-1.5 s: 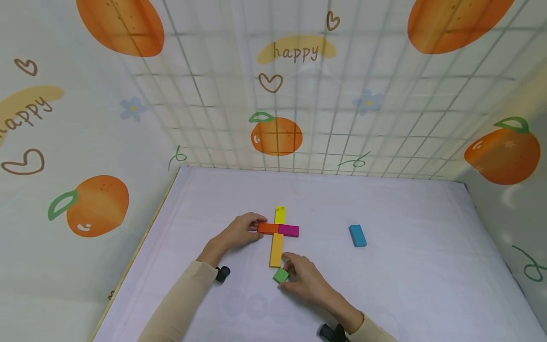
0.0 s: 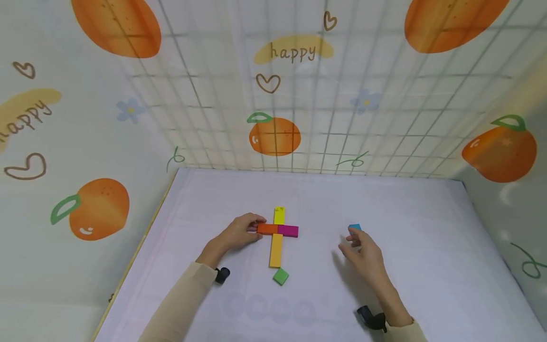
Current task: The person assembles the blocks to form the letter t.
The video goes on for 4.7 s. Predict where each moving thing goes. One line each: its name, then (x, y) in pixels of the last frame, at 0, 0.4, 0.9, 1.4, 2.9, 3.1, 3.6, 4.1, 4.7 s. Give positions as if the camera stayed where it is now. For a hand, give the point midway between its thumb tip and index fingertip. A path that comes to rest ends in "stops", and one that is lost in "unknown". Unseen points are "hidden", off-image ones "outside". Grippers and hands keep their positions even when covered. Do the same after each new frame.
blue rectangular block: (356, 231) (356, 231) (358, 235) (357, 235) (334, 247) (329, 252) (315, 265) (309, 272) (302, 281)
right hand: (342, 237) (358, 231) (358, 234) (358, 234) (335, 246) (329, 251) (315, 263) (308, 269) (301, 278)

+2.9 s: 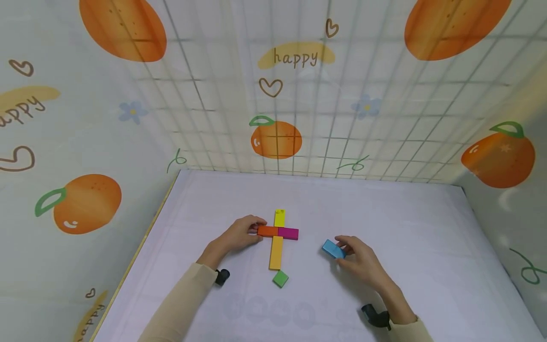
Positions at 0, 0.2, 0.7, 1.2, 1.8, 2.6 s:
blue rectangular block: (333, 250) (328, 254) (314, 267) (309, 274) (302, 283) (300, 284)
right hand: (334, 249) (329, 254) (314, 265) (307, 271) (300, 279) (298, 281)

